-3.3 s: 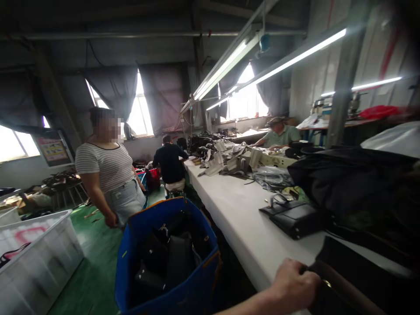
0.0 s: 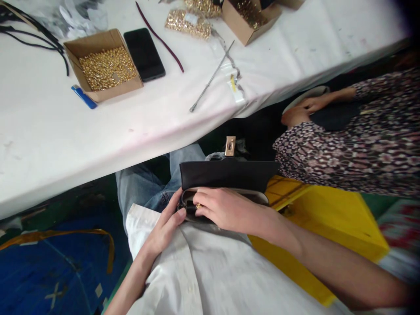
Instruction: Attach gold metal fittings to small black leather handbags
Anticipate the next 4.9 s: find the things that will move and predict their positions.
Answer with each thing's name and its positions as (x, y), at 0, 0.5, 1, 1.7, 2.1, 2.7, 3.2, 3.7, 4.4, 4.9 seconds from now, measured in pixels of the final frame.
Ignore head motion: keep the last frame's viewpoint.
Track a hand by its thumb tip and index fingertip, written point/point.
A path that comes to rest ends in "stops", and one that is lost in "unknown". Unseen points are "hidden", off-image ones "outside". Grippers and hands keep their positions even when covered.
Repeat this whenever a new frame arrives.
small black leather handbag with gold clasp: (224, 192) (228, 191) (227, 188) (223, 187) (221, 185) (218, 184) (217, 185) (214, 186) (209, 182) (211, 185)
left hand: (182, 209)/(183, 189) (183, 206)/(183, 187) (192, 210)/(183, 185) (191, 210)/(184, 183) (189, 211)/(180, 184) (189, 210)/(180, 182) (183, 209)/(182, 187) (174, 212)/(179, 210) (174, 205)/(181, 211) (173, 211)/(181, 214)
right hand: (197, 211)/(200, 213) (196, 207)/(201, 208) (195, 199)/(194, 204) (192, 200)/(189, 205) (189, 202)/(184, 206) (187, 200)/(178, 201) (186, 201)/(181, 204) (186, 205)/(184, 199) (192, 199)/(186, 205) (190, 210)/(185, 204)

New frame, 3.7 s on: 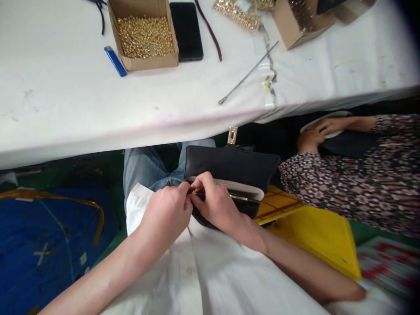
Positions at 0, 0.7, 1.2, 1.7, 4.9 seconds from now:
left hand: (183, 198)/(188, 197) (184, 192)/(189, 199) (182, 197)/(188, 202) (183, 195)/(188, 202) (170, 204)/(186, 202)
right hand: (195, 194)/(195, 188) (206, 189)/(200, 194) (199, 199)/(196, 193) (197, 202)/(197, 193) outside

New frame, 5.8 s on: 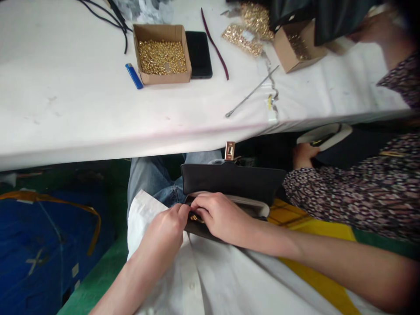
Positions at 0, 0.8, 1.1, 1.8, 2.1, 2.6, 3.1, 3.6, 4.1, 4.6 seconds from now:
small black leather handbag with gold clasp: (231, 197) (230, 213) (230, 211) (227, 211) (228, 207) (232, 195) (234, 199) (236, 200) (237, 213) (237, 218)
left hand: (176, 219)/(190, 217) (187, 215)/(193, 207) (188, 215)/(187, 203) (188, 221)/(188, 206) (187, 220)/(190, 206) (183, 211)/(187, 208) (184, 209)/(189, 206) (185, 209)/(190, 206) (184, 211)/(192, 207) (184, 213)/(192, 218)
right hand: (200, 210)/(192, 217) (195, 211)/(191, 211) (198, 209)/(197, 212) (195, 218)/(193, 215) (196, 219)/(195, 218) (200, 223)/(196, 221) (198, 214)/(195, 218) stops

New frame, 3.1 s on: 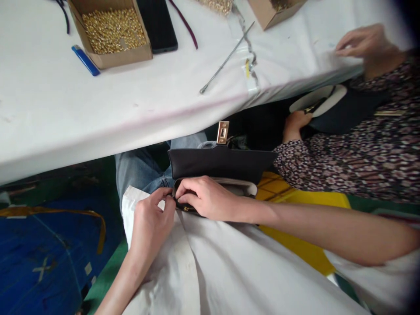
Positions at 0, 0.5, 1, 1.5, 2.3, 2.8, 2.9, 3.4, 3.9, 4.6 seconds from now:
small black leather handbag with gold clasp: (218, 179) (221, 180) (222, 192) (223, 197) (220, 193) (216, 187) (215, 187) (212, 185) (211, 184) (209, 191)
left hand: (169, 198)/(176, 194) (171, 198)/(177, 194) (170, 199)/(178, 195) (170, 202)/(179, 205) (169, 202)/(184, 197) (168, 200)/(181, 200) (168, 200)/(181, 197) (167, 199)/(178, 197) (172, 205)/(179, 196) (172, 208)/(178, 198)

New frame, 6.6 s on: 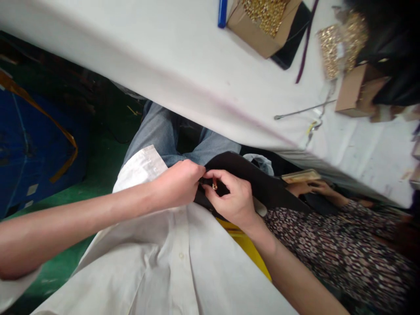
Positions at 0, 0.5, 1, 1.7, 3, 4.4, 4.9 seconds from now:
small black leather handbag with gold clasp: (241, 184) (234, 190) (233, 188) (236, 189) (233, 190) stops
left hand: (195, 180)/(200, 186) (201, 173)/(197, 177) (197, 171)/(194, 176) (195, 174)/(192, 183) (200, 173)/(211, 170) (196, 173)/(203, 176) (195, 172)/(201, 174)
right hand: (209, 184)/(206, 176) (204, 175)/(206, 165) (204, 174)/(204, 164) (207, 181)/(204, 171) (208, 179)/(220, 170) (206, 180)/(208, 166) (206, 177)/(204, 167)

